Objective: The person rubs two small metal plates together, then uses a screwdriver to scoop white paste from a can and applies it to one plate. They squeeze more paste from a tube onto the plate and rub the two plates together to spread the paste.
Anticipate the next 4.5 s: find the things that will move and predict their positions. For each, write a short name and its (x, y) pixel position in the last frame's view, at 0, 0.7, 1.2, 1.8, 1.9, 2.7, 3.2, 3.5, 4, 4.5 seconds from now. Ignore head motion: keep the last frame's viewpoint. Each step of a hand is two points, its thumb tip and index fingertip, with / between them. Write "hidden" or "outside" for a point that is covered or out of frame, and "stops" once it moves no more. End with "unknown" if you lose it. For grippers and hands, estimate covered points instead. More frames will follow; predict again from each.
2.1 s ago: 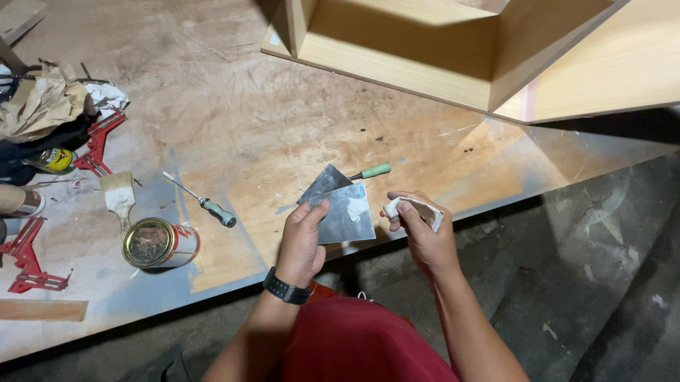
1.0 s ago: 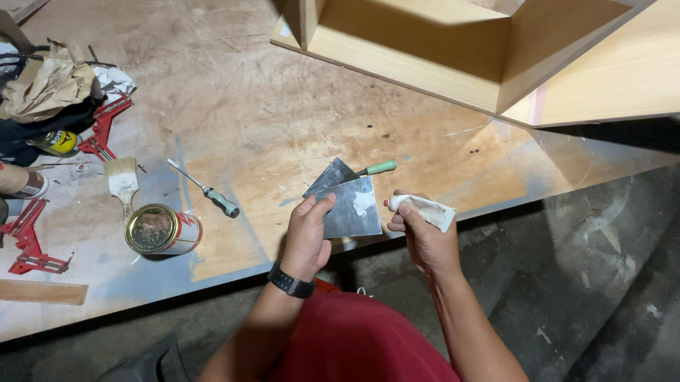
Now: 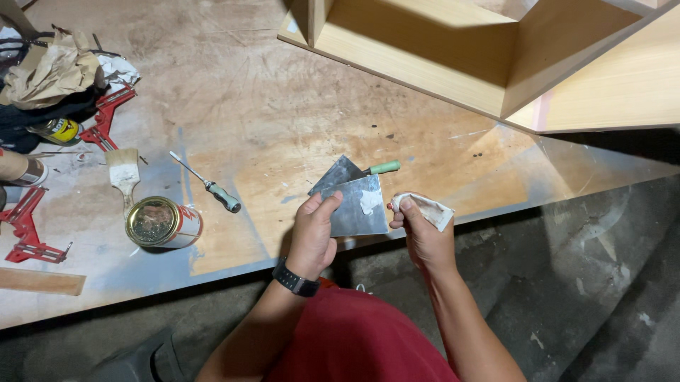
metal plate with white paste: (356, 207) (356, 206) (357, 206) (358, 204) (358, 204) (359, 203) (361, 200) (362, 198) (353, 197) (328, 213)
plain metal plate: (340, 177) (340, 176) (341, 176) (341, 176) (341, 176) (341, 175) (342, 172) (343, 170) (338, 171) (310, 184)
white squeeze tube with red tip: (424, 208) (422, 205) (422, 204) (421, 203) (421, 203) (419, 201) (421, 198) (420, 196) (411, 190) (370, 194)
left hand: (327, 199)/(330, 196) (331, 196)/(333, 191) (330, 196)/(332, 191) (335, 194)/(337, 188) (338, 192)/(341, 187) (338, 191)/(341, 185) (340, 189)/(343, 183) (343, 185)/(345, 179) (338, 182)/(342, 177) (313, 200)/(320, 198)
right hand: (400, 199)/(398, 197) (396, 194)/(392, 199) (397, 194)/(393, 198) (399, 193)/(395, 192) (399, 194)/(395, 191) (400, 193)/(395, 191) (404, 190)/(398, 188) (403, 188)/(398, 187) (407, 183)/(401, 175) (357, 196)/(359, 198)

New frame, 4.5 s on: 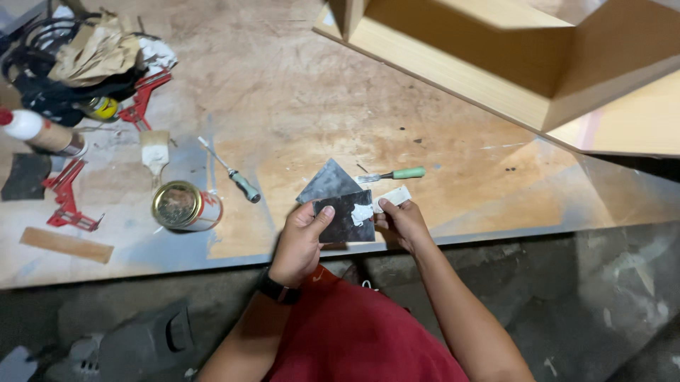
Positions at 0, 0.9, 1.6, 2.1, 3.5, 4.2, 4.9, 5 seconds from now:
metal plate with white paste: (345, 218) (353, 218) (362, 215) (361, 215) (332, 238) (358, 283) (333, 244) (340, 236)
plain metal plate: (330, 186) (336, 189) (345, 185) (345, 185) (322, 203) (378, 242) (411, 252) (410, 251)
white squeeze tube with red tip: (392, 198) (426, 212) (427, 214) (427, 214) hidden (326, 192) stops
left hand: (332, 203)/(340, 201) (338, 204)/(344, 199) (346, 201)/(353, 195) (345, 201)/(352, 195) (320, 226)/(328, 221) (361, 270)/(369, 267) (328, 222)/(336, 224) (334, 213)/(343, 214)
right hand: (378, 200)/(380, 202) (401, 211)/(402, 204) (402, 206)/(401, 203) (404, 207)/(401, 206) (353, 211)/(350, 208) (393, 242)/(390, 237) (424, 253)/(424, 250) (420, 249)/(421, 243)

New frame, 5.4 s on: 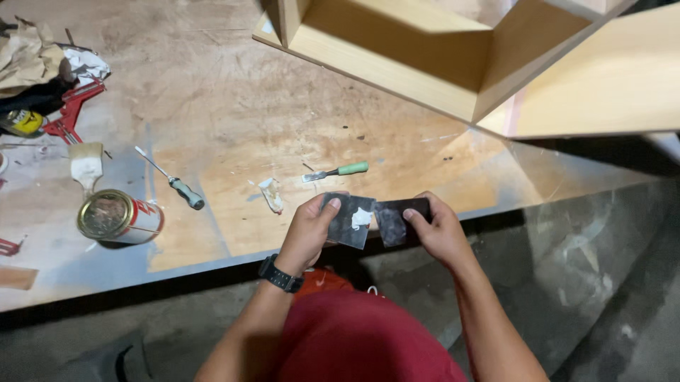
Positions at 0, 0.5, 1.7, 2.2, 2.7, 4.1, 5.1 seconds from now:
metal plate with white paste: (348, 220) (369, 216) (401, 206) (412, 214) (392, 213) (390, 228) (391, 221)
plain metal plate: (403, 220) (412, 209) (462, 227) (456, 218) (433, 218) (441, 208) (450, 224)
left hand: (336, 197)/(346, 195) (359, 194)/(367, 194) (385, 196)/(388, 191) (406, 202)/(405, 192) (384, 201)/(382, 191) (386, 209)/(392, 198) (388, 202)/(392, 193)
right hand: (409, 210)/(409, 209) (416, 199)/(415, 194) (465, 236)/(461, 222) (470, 247)/(453, 230) (434, 237)/(427, 225) (447, 204)/(441, 197) (464, 241)/(429, 233)

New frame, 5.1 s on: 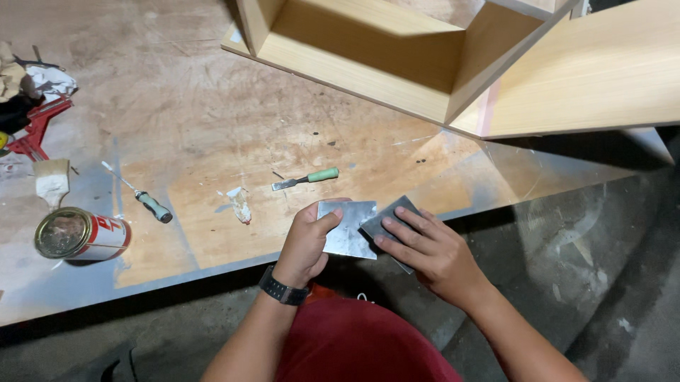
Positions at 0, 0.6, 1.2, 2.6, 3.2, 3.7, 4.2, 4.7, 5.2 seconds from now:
metal plate with white paste: (346, 228) (374, 240) (372, 267) (350, 289) (347, 283) (355, 287) (359, 291) (351, 279) (345, 276)
plain metal plate: (395, 230) (429, 249) (416, 304) (384, 349) (379, 325) (385, 339) (390, 346) (384, 335) (377, 316)
left hand: (342, 208)/(348, 199) (377, 222)/(385, 215) (384, 251)/(398, 253) (365, 274)/(382, 272) (364, 267)/(377, 265) (371, 272)/(385, 272) (376, 278)/(390, 278) (367, 263)/(381, 264) (360, 260)/(373, 258)
right hand: (409, 247)/(375, 240) (434, 275)/(403, 254) (410, 323)/(389, 296) (371, 381)/(356, 332) (367, 355)/(353, 317) (368, 365)/(357, 323) (375, 372)/(362, 327) (365, 369)/(358, 320) (351, 352)/(352, 303)

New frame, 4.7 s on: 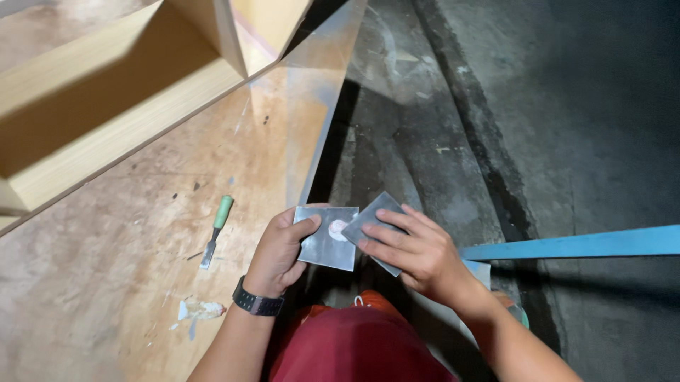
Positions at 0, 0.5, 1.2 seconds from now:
metal plate with white paste: (326, 237) (321, 241) (311, 244)
plain metal plate: (380, 231) (364, 229) (342, 230)
left hand: (321, 216)/(328, 205) (315, 221)/(319, 210) (304, 225)/(309, 214)
right hand: (397, 260)/(360, 246) (379, 264)/(344, 245) (360, 246)/(328, 250)

